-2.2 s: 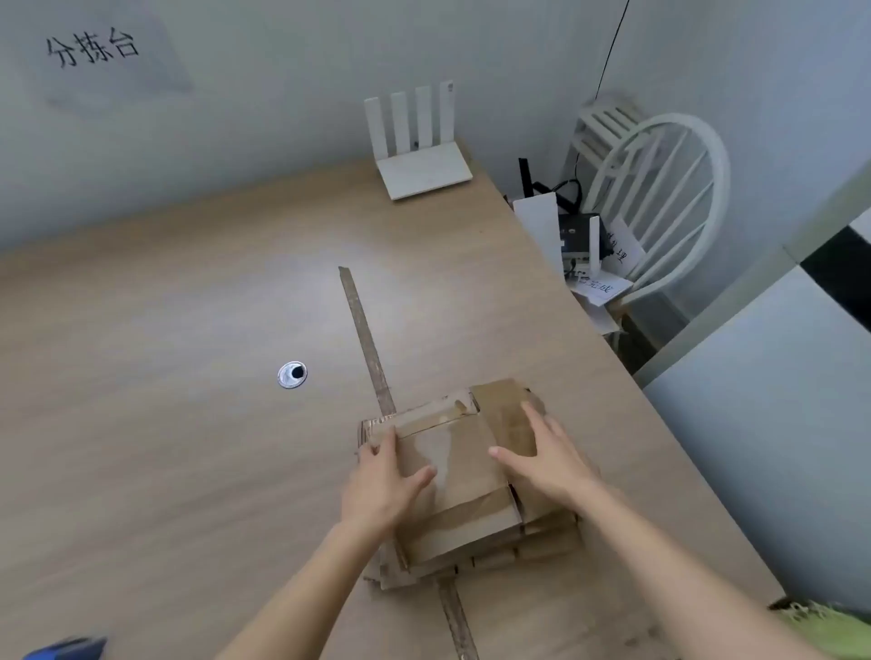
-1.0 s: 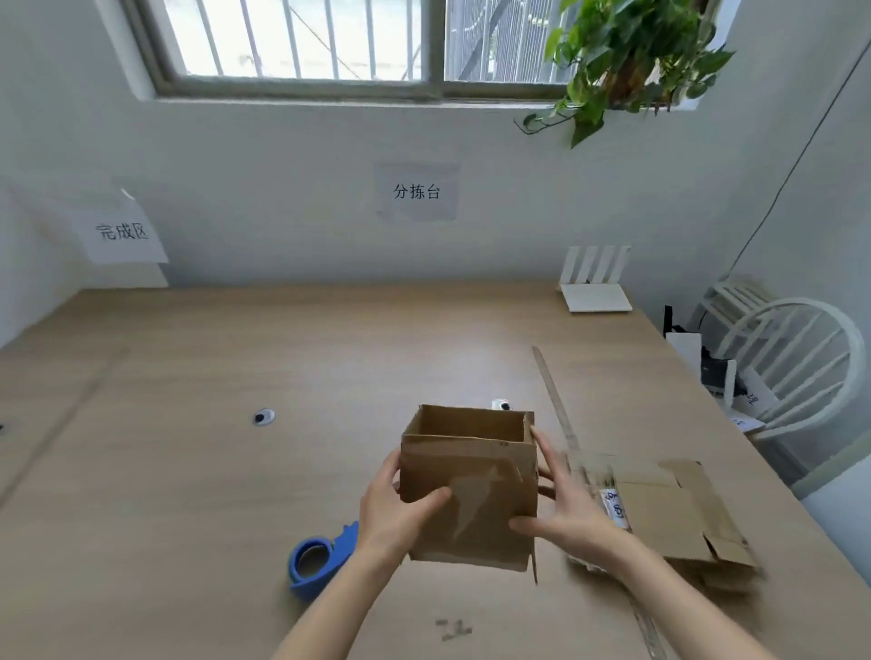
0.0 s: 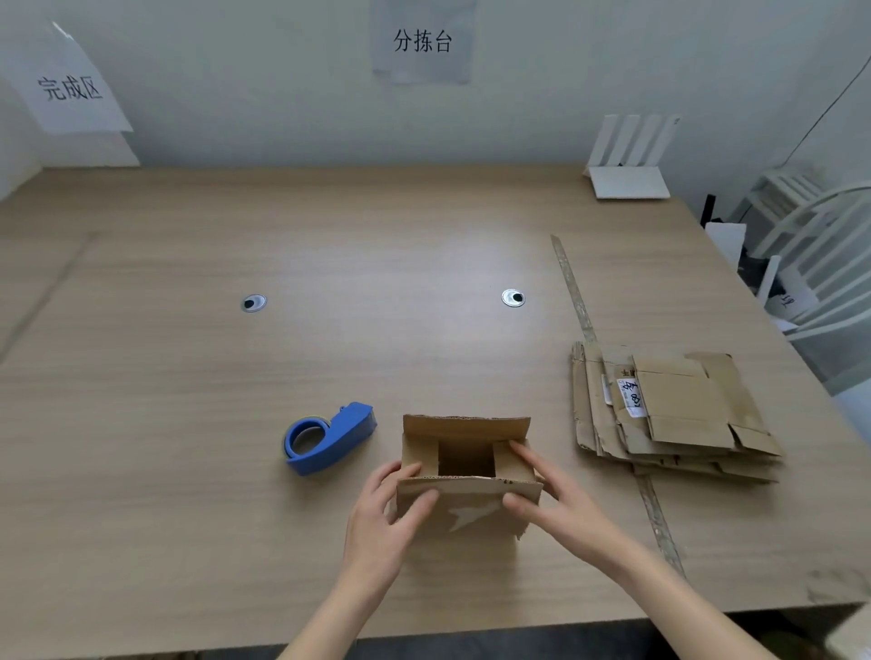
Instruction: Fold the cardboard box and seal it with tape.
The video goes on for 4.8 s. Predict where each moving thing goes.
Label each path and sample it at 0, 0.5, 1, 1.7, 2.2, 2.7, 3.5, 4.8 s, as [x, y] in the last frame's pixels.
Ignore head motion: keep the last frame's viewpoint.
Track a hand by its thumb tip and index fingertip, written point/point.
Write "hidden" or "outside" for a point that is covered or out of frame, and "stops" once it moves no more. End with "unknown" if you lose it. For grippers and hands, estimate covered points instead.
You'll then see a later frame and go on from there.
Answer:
small brown cardboard box: [465, 476] [453, 480] [461, 483] [450, 466] [453, 466] [477, 468] [507, 473] [507, 473]
blue tape dispenser: [329, 438] [329, 438] [329, 438] [332, 434] [351, 440] [394, 469] [416, 466] [410, 464]
left hand: [435, 495]/[425, 469] [420, 503]/[375, 442] [429, 504]/[414, 457] [360, 447]/[336, 407] [349, 433]/[341, 407] [418, 441]/[423, 422] [444, 457]/[452, 420] [434, 456]/[442, 424]
right hand: [501, 500]/[509, 437] [485, 498]/[507, 423] [493, 496]/[494, 464] [491, 480]/[488, 442] [492, 481]/[490, 445] [493, 476]/[486, 422] [477, 459]/[464, 438] [509, 444]/[502, 448]

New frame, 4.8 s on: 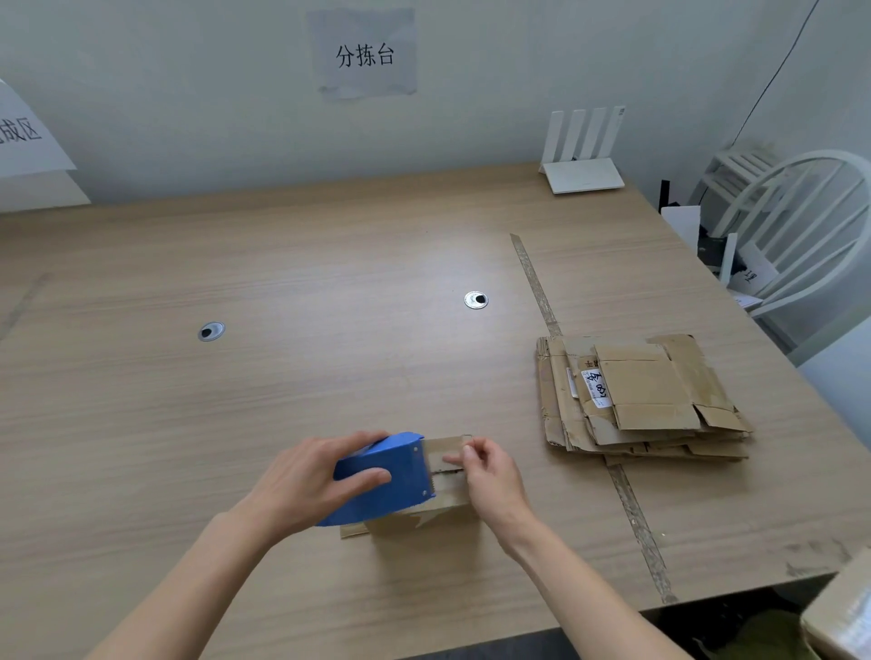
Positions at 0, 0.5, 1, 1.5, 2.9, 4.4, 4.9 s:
small brown cardboard box: [444, 484] [444, 484] [444, 484] [444, 484] [418, 475] [378, 477] [372, 473]
blue tape dispenser: [378, 480] [367, 485] [389, 482] [402, 478] [341, 482] [270, 495] [257, 472]
left hand: [383, 471]/[391, 437] [381, 467]/[383, 438] [413, 456]/[400, 449] [424, 452]/[410, 445] [368, 457]/[361, 444] [294, 477]/[301, 464] [284, 451]/[293, 434]
right hand: [469, 449]/[461, 454] [481, 441]/[472, 445] [493, 453]/[494, 459] [497, 460]/[499, 466] [452, 457]/[459, 431] [443, 461]/[446, 432] [442, 462]/[446, 435]

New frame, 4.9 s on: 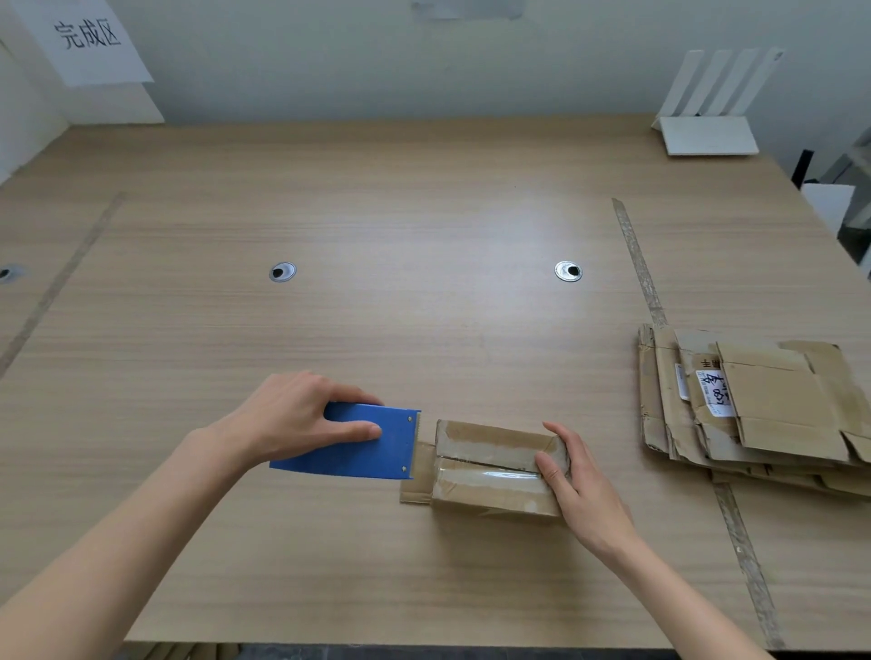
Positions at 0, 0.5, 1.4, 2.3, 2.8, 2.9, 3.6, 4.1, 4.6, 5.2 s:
small brown cardboard box: [495, 471] [496, 469] [494, 469] [495, 469] [497, 466] [496, 466] [483, 445] [485, 439] [479, 424] [480, 421]
blue tape dispenser: [354, 442] [355, 443] [373, 457] [335, 445] [321, 460] [321, 460] [321, 460] [321, 460] [319, 450] [359, 428]
left hand: [380, 422]/[387, 402] [380, 425]/[386, 402] [394, 439]/[394, 427] [340, 445]/[310, 418] [451, 462]/[433, 443] [448, 465]/[440, 442] [476, 455]/[447, 412] [483, 470]/[469, 416] [362, 439]/[332, 403] [354, 450]/[357, 417]
right hand: [541, 454]/[543, 423] [541, 452]/[544, 423] [540, 452]/[541, 423] [538, 455]/[542, 426] [537, 453]/[544, 426] [538, 453]/[544, 424] [529, 455]/[551, 458] [496, 479]/[502, 426] [491, 460]/[504, 405] [449, 425]/[447, 382]

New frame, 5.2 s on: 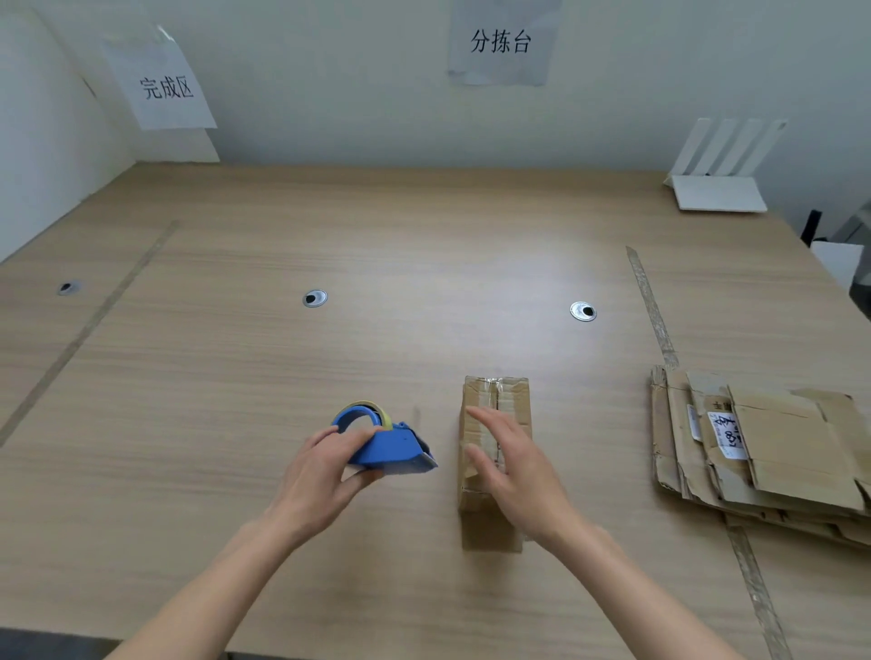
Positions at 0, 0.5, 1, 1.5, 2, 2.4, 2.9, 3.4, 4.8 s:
blue tape dispenser: [384, 442] [419, 441] [386, 474] [399, 480] [401, 483] [407, 488] [401, 491] [397, 484] [387, 484]
left hand: [378, 463]/[382, 432] [413, 459]/[426, 398] [371, 482]/[394, 430] [410, 471]/[419, 447] [414, 473]/[420, 451] [419, 478]/[424, 453] [413, 481]/[420, 457] [407, 477]/[416, 445] [397, 479]/[409, 451]
right hand: [469, 444]/[468, 405] [465, 426]/[458, 424] [527, 467]/[526, 472] [545, 479]/[541, 481] [539, 482]/[536, 481] [537, 486]/[533, 478] [483, 463]/[487, 422] [466, 477]/[483, 425] [466, 478]/[483, 426]

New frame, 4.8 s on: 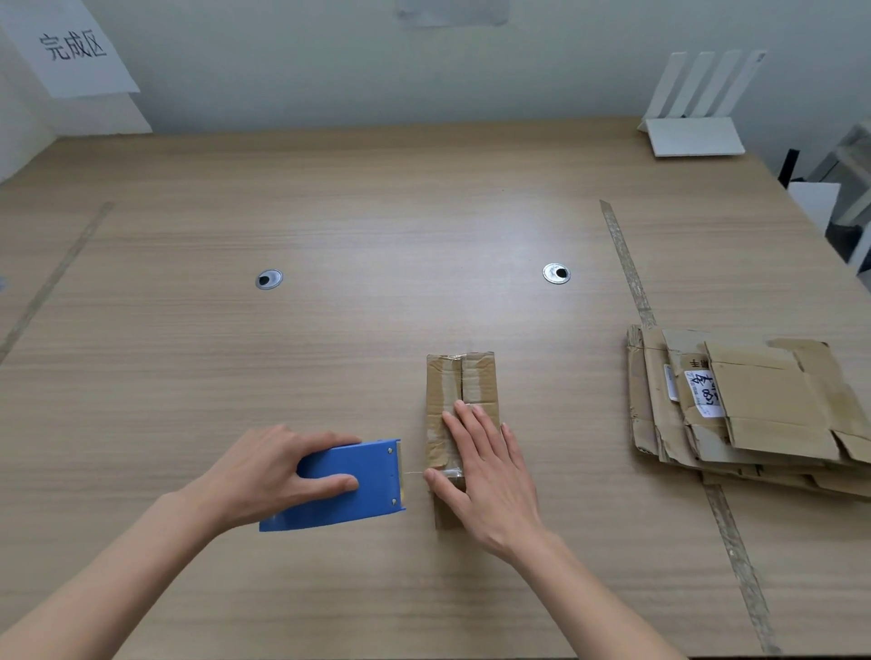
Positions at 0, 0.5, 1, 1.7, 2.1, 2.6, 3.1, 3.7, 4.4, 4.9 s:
small brown cardboard box: [461, 425] [464, 425] [463, 423] [464, 427] [465, 429] [467, 426] [467, 427] [468, 426] [497, 433] [485, 436]
blue tape dispenser: [340, 484] [358, 487] [345, 468] [355, 480] [323, 486] stops
left hand: [351, 477]/[367, 443] [377, 472]/[362, 445] [349, 490]/[342, 451] [381, 463]/[366, 428] [449, 475]/[453, 449] [448, 472]/[461, 451] [449, 475]/[457, 456] [418, 439]/[427, 402] [459, 495]/[456, 402] [451, 477]/[457, 428]
right hand: [431, 466]/[449, 407] [433, 466]/[451, 405] [421, 465]/[446, 417] [440, 474]/[449, 417] [492, 475]/[481, 435] [506, 494]/[483, 445] [492, 473]/[482, 455] [428, 470]/[480, 402] [575, 439]/[512, 417] [501, 441]/[497, 405]

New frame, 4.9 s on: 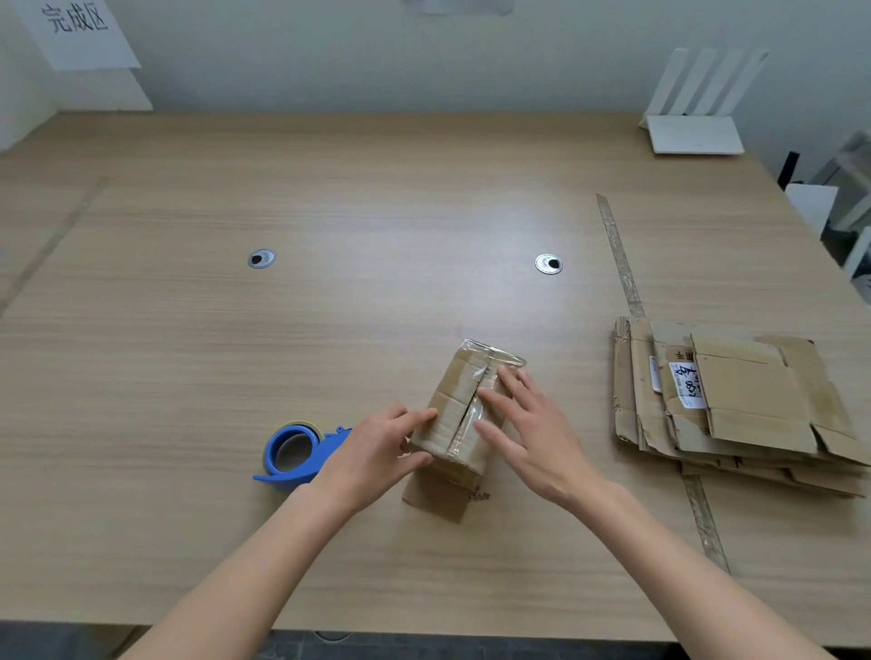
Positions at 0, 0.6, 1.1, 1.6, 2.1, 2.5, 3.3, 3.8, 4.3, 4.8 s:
small brown cardboard box: [465, 416] [449, 415] [444, 414] stops
blue tape dispenser: [302, 455] [302, 455] [316, 454] [322, 451] [328, 414] [329, 452] [320, 474] [335, 474] stops
left hand: [429, 455]/[437, 407] [428, 458]/[429, 421] [363, 460]/[352, 416] [344, 462]/[338, 417] [343, 442]/[355, 383] [332, 468]/[349, 394] [336, 468]/[353, 421] [349, 470]/[359, 423] [358, 473]/[370, 426] [359, 470]/[367, 426]
right hand: [480, 420]/[479, 387] [450, 450]/[454, 398] [450, 445]/[446, 403] [449, 446]/[447, 403] [399, 411]/[393, 365] [421, 434]/[418, 439] [498, 449]/[498, 448] [491, 449]/[490, 440] [490, 451]/[485, 440] [419, 423]/[437, 369]

